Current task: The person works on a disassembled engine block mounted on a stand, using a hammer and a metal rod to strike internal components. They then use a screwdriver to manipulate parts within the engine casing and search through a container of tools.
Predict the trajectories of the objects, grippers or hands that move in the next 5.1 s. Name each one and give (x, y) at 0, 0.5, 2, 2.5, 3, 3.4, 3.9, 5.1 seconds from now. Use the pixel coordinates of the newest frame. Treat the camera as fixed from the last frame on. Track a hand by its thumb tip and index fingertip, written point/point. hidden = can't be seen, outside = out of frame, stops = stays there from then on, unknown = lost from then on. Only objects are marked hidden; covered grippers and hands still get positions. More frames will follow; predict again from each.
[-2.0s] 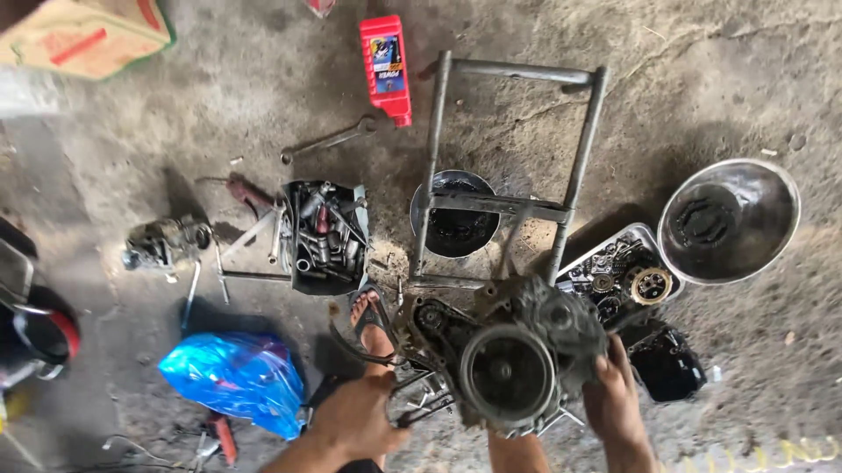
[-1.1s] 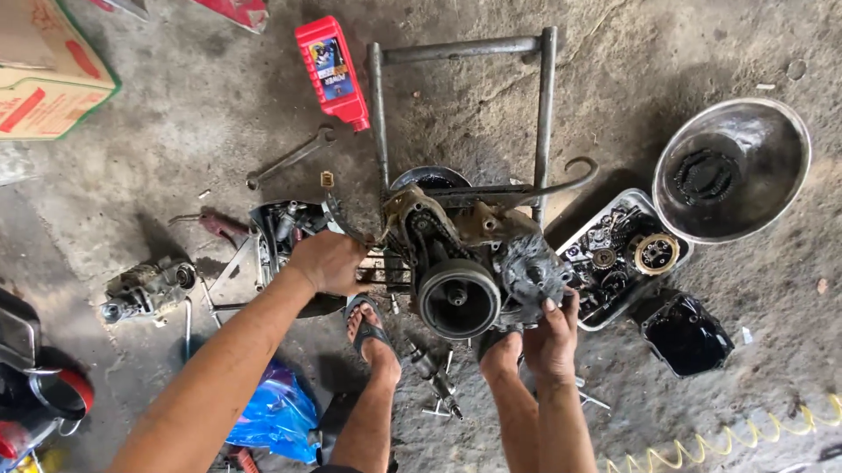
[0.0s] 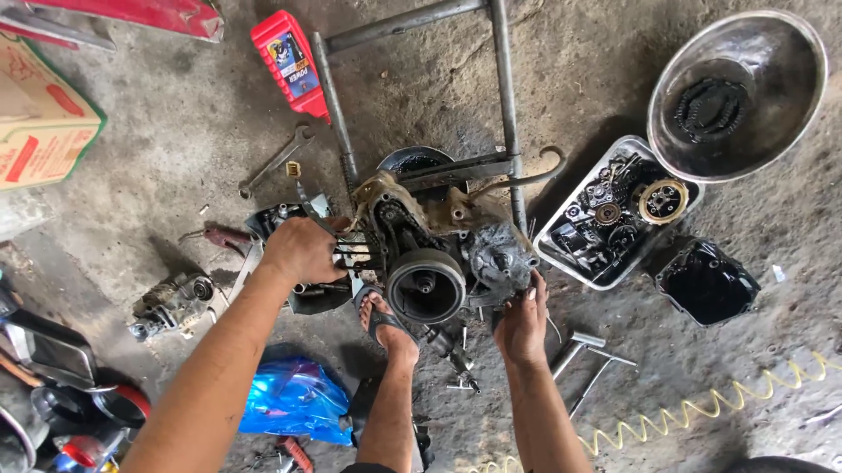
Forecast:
engine block with flywheel: (441, 256) (440, 252) (454, 252) (436, 241) (424, 235) (446, 250) stops
left hand: (345, 271)/(344, 232) (337, 266)/(331, 239) (341, 258)/(333, 241) (334, 258)/(336, 223) (332, 243)/(346, 227) (357, 263)/(341, 235) (281, 255)/(277, 246) (279, 267)/(277, 265)
right hand: (529, 295)/(527, 268) (573, 291)/(570, 284) (349, 444)/(335, 412) unknown

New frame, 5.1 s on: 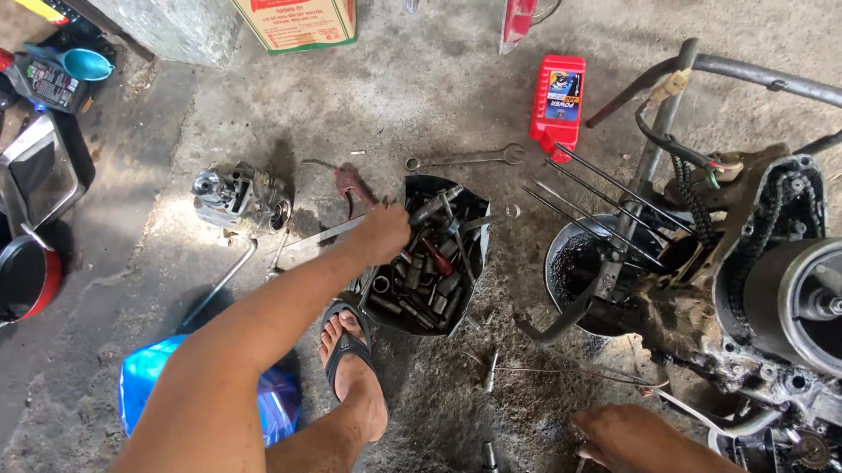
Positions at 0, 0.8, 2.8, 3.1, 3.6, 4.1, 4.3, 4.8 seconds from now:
long dark screwdriver: hidden hidden hidden (550, 451) outside outside outside outside
right hand: (585, 456)/(580, 425) (589, 466)/(594, 444) (605, 422)/(628, 379) outside/(585, 471) outside outside outside outside

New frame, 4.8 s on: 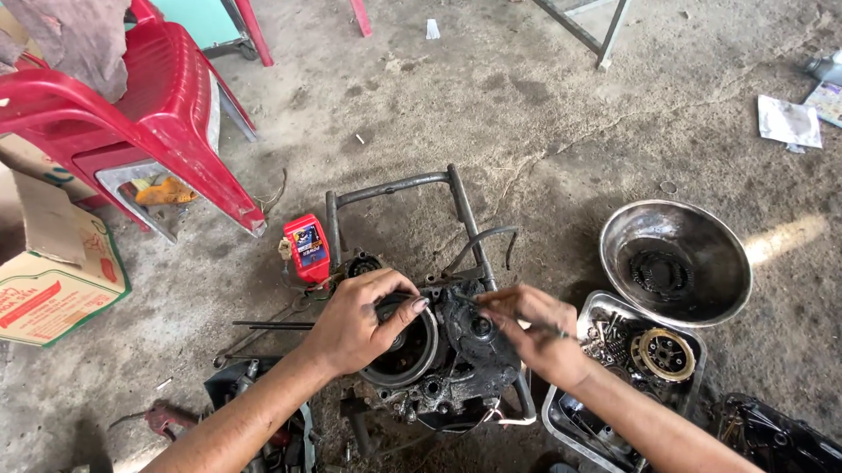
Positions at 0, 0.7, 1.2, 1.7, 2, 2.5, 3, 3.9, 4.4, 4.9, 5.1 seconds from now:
long dark screwdriver: (513, 317) (523, 279) (535, 290) (515, 320) (524, 307) (500, 334) (508, 295) (517, 283) (520, 267) (507, 271) (502, 284)
right hand: (488, 309)/(500, 319) (503, 273)/(511, 286) (503, 282)/(507, 290) (484, 306)/(492, 310) (488, 296)/(496, 297) (475, 312)/(481, 317) (486, 285)/(488, 288) (486, 282)/(493, 285) (488, 275)/(497, 283) (481, 279)/(492, 285) (480, 291)/(489, 294)

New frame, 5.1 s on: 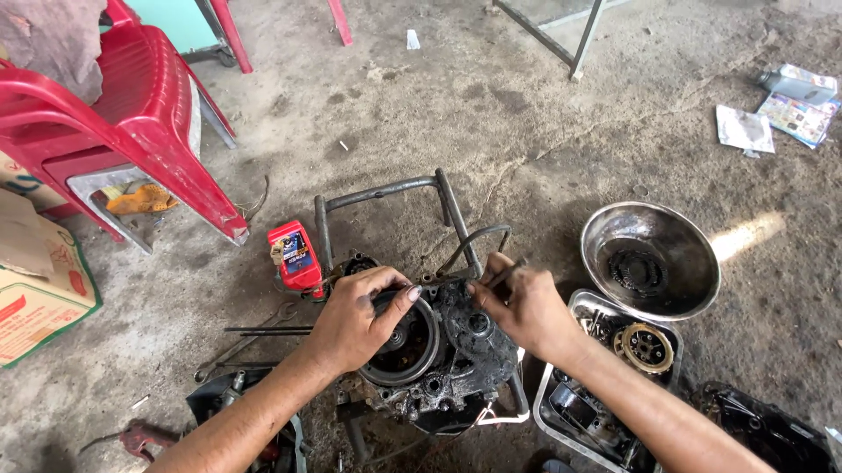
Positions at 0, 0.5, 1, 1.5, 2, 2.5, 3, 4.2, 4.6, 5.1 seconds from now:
long dark screwdriver: (497, 279) (495, 291) (528, 269) (517, 294) (529, 282) (512, 304) (524, 266) (497, 271) (486, 277) (499, 312)
right hand: (476, 285)/(485, 288) (477, 283)/(479, 285) (495, 265)/(501, 270) (500, 279)/(501, 280) (496, 280)/(499, 283) (490, 291)/(491, 292) (489, 282)/(490, 273) (476, 282)/(488, 289) (466, 300)/(474, 299) (465, 332)/(475, 326)

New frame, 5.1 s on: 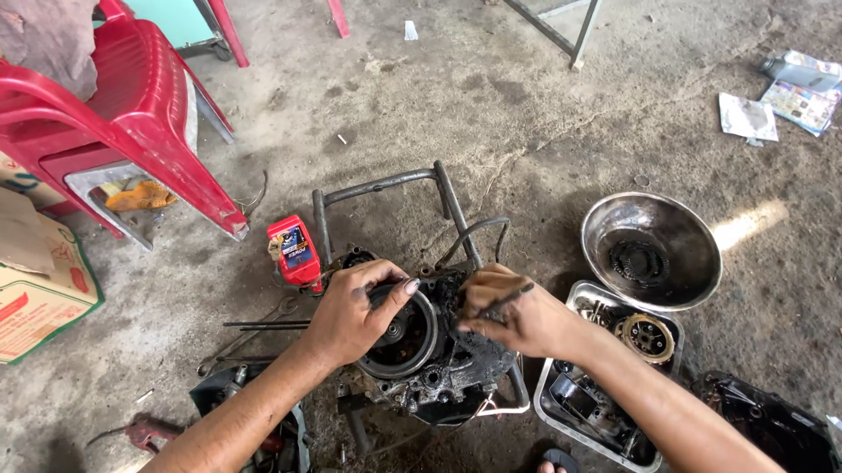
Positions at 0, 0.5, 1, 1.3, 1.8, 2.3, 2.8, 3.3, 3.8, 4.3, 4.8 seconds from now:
long dark screwdriver: (496, 306) (515, 325) (523, 340) (517, 391) hidden hidden hidden hidden hidden hidden hidden
left hand: (413, 285)/(401, 287) (412, 286)/(401, 292) (413, 286)/(402, 288) (414, 285)/(404, 289) (411, 286)/(401, 287) (402, 282)/(398, 283) (306, 331)/(292, 279) (310, 341)/(292, 280) stops
right hand: (462, 326)/(472, 320) (484, 343)/(492, 333) (492, 361)/(478, 347) (485, 413)/(466, 413) (491, 466)/(476, 447) (467, 417)/(451, 409) (479, 414)/(455, 379) (500, 412)/(450, 374) (496, 411)/(450, 373) (489, 390)/(435, 366) (497, 405)/(450, 373)

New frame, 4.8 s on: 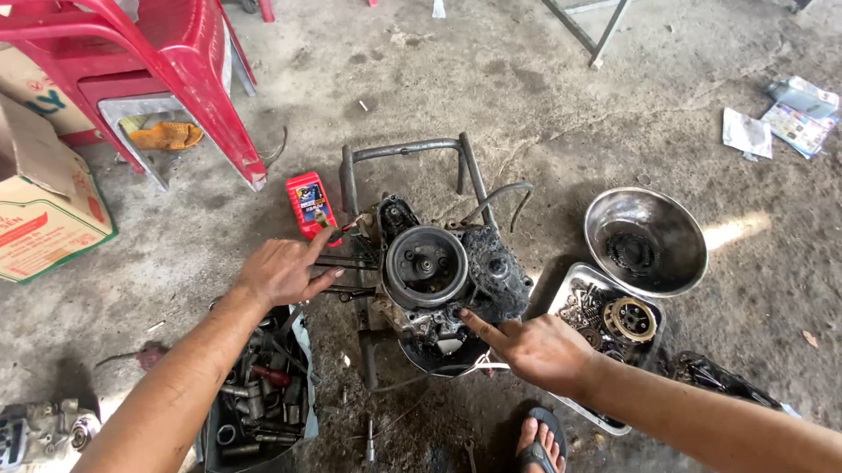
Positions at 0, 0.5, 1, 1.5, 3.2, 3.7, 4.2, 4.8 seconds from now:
grey cylindrical impact driver: (240, 346) (240, 346) (240, 346) (240, 346) (240, 346) (237, 348) (234, 350) (453, 434)
small black ring seal: (455, 313) (469, 309) (537, 364) hidden hidden hidden hidden hidden
left hand: (339, 274)/(324, 226) (334, 276)/(324, 228) (335, 277)/(328, 229) (327, 277)/(324, 232) (200, 366)/(203, 356) (249, 348)/(242, 340) (256, 370)/(243, 385) (252, 413)/(250, 414)
right hand: (506, 345)/(466, 315) (498, 357)/(483, 316) (548, 403)/(547, 367) (567, 397)/(564, 366) unknown

